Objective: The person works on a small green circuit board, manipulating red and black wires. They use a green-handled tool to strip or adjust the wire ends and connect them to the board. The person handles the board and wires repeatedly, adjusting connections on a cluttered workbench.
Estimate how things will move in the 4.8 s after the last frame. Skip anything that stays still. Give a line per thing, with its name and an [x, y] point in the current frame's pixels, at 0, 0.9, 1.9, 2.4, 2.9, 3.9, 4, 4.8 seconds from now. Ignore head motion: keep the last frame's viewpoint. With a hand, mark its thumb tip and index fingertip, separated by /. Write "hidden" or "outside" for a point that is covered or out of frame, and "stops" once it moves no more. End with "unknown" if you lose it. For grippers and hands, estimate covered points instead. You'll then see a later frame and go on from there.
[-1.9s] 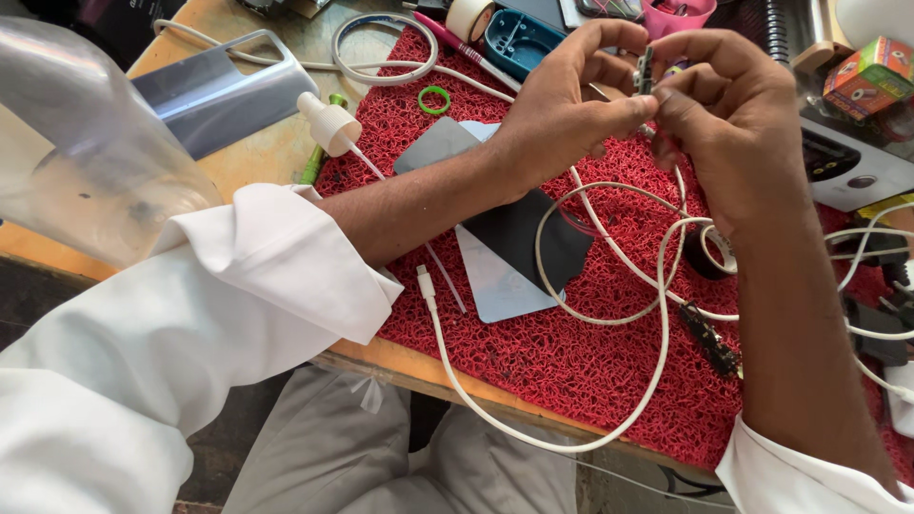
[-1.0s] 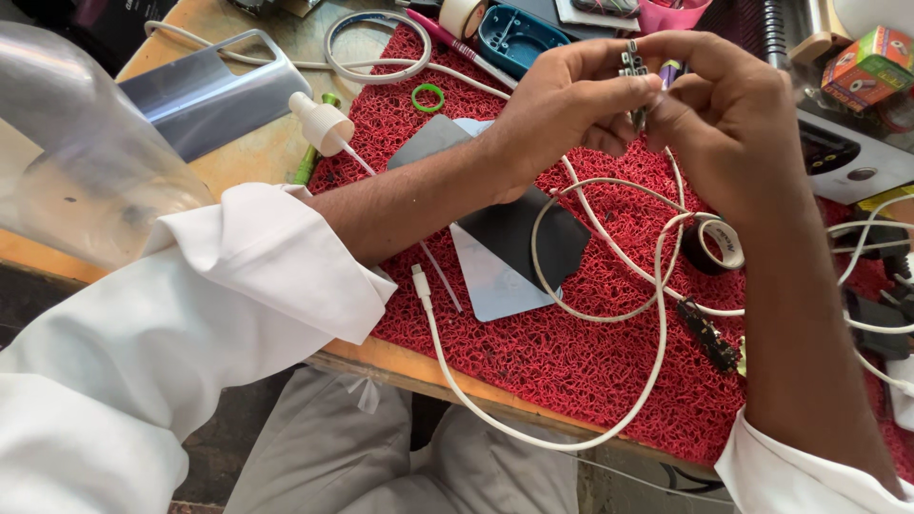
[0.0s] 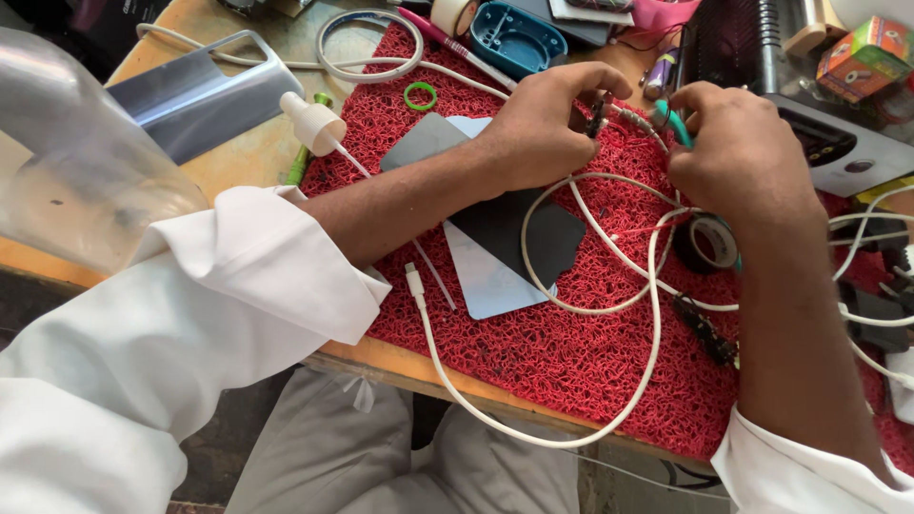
small green circuit board with red and black wires: [598, 114] [583, 131] [580, 140] [581, 142] [582, 134] [588, 120] [588, 122] [587, 131]
teal green-handled tool: [685, 141] [688, 113] [677, 128] [696, 119] [699, 114] [699, 110] [697, 113] [700, 121]
left hand: [588, 141]/[621, 88] [572, 114]/[615, 71] [614, 94]/[620, 80] [615, 94]/[617, 81] [621, 83]/[606, 81] [586, 74]/[608, 57] [587, 79]/[607, 59] [583, 94]/[606, 64]
right hand: [681, 159]/[674, 99] [655, 96]/[629, 60] [640, 121]/[620, 86] [648, 115]/[631, 76] [646, 104]/[636, 58] [650, 83]/[648, 48] [647, 90]/[640, 54] [658, 103]/[650, 77]

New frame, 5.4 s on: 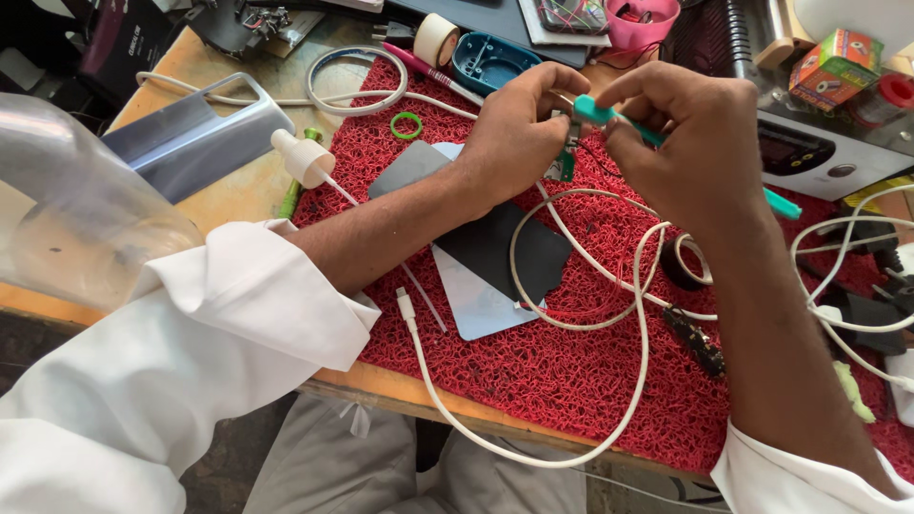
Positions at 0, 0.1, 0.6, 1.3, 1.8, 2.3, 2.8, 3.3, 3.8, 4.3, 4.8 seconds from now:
teal green-handled tool: [658, 141] [652, 143] [643, 155] [640, 155] [644, 150] [639, 150] stops
left hand: [565, 117]/[583, 86] [561, 129]/[586, 94] [569, 137]/[586, 107] [587, 118]/[598, 115] [597, 114]/[600, 103] [587, 95]/[603, 102] [584, 99]/[601, 118] [581, 106]/[598, 122] [583, 108]/[596, 120] stops
right hand: [618, 121]/[607, 96] [612, 122]/[601, 98] [603, 143]/[596, 116] [604, 137]/[599, 113] [608, 126]/[607, 104] [601, 133]/[600, 104] [596, 129]/[597, 108] stops

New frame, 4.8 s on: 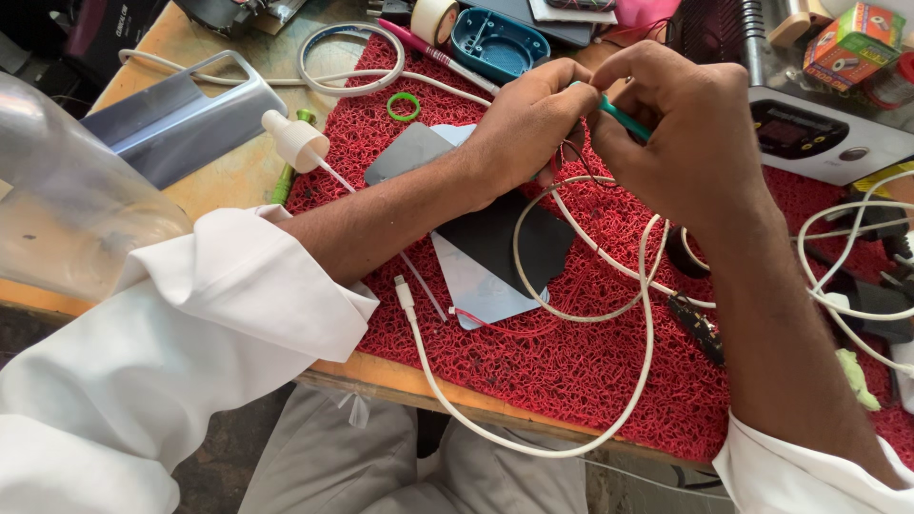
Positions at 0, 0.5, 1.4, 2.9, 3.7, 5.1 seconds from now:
teal green-handled tool: [641, 133] [635, 140] [623, 148] [632, 128] [622, 136] [607, 146]
left hand: [588, 93]/[598, 103] [584, 101]/[593, 120] [598, 111]/[608, 115] [576, 75]/[607, 99] [548, 61]/[590, 99] [575, 54]/[599, 125]
right hand: [599, 113]/[607, 89] [599, 122]/[600, 93] [588, 136]/[595, 92] [595, 113]/[603, 75] [580, 122]/[582, 86] [569, 139]/[577, 88]

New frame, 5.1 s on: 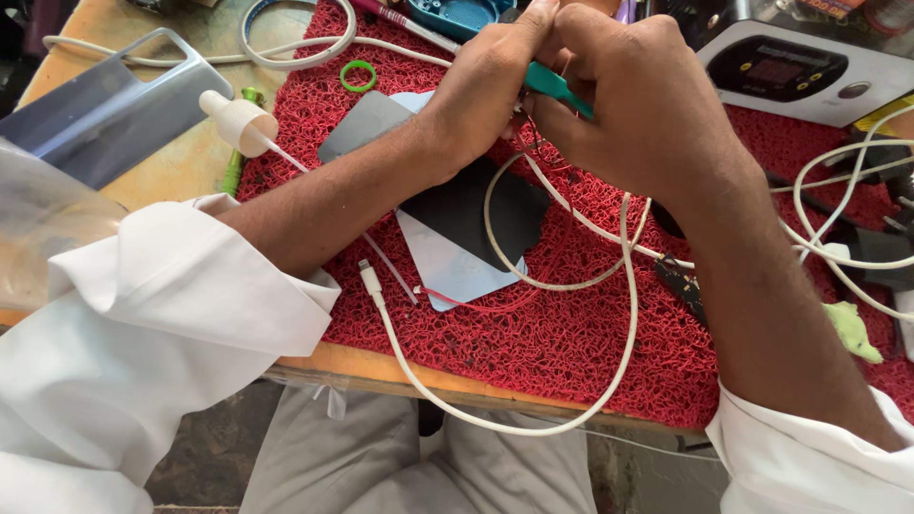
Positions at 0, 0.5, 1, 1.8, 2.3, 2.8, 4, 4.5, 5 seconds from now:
small green circuit board with red and black wires: [520, 106] [521, 115] [515, 118] [511, 121] [509, 128] [508, 128] [506, 128] stops
left hand: [538, 1]/[573, 82] [540, 12]/[560, 88] [535, 20]/[558, 92] [537, 25]/[556, 97] [540, 33]/[552, 101] [539, 37]/[549, 98] [539, 40]/[554, 93] [537, 38]/[556, 92] [537, 40]/[550, 98]
right hand: [538, 100]/[541, 40] [537, 106]/[544, 53] [541, 118]/[545, 67] [542, 121]/[547, 77] [547, 124]/[542, 83] [549, 123]/[546, 83] [551, 117]/[542, 77] [547, 121]/[547, 82] [545, 128]/[547, 87]

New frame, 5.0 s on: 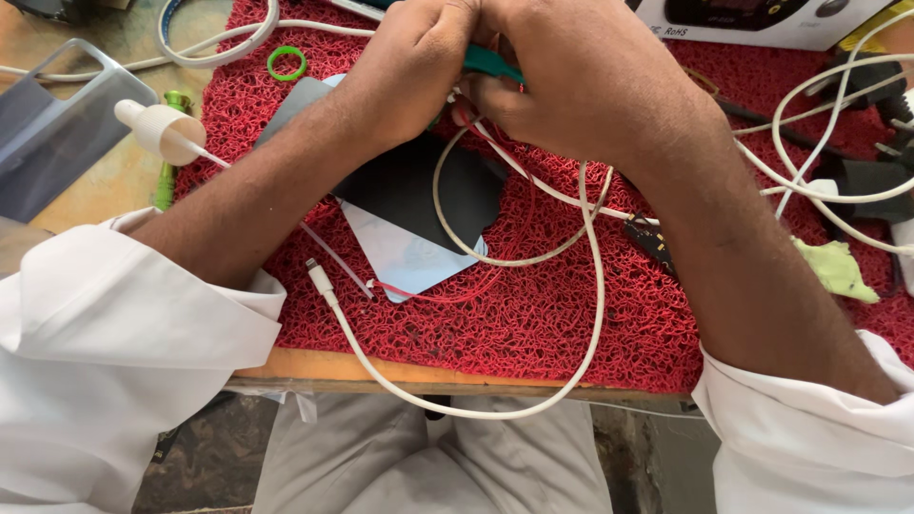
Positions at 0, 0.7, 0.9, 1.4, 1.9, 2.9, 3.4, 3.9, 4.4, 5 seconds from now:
small green circuit board with red and black wires: [448, 100] [442, 96] [441, 97] [442, 99] [445, 99] [438, 85] [441, 89] [444, 93] hidden hidden
left hand: outside/[496, 56] [460, 11]/[473, 54] [458, 10]/[468, 54] [463, 9]/[478, 58] [469, 4]/[502, 45] [443, 53]/[443, 64] unknown

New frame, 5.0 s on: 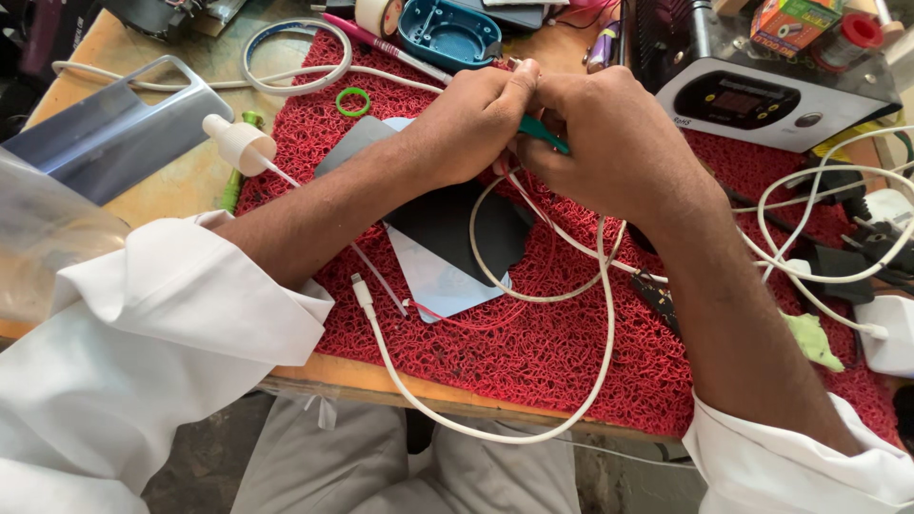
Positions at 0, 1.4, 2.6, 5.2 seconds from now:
left hand: [532, 68]/[534, 124] [524, 69]/[533, 120] [528, 64]/[535, 120] [481, 116]/[487, 113]

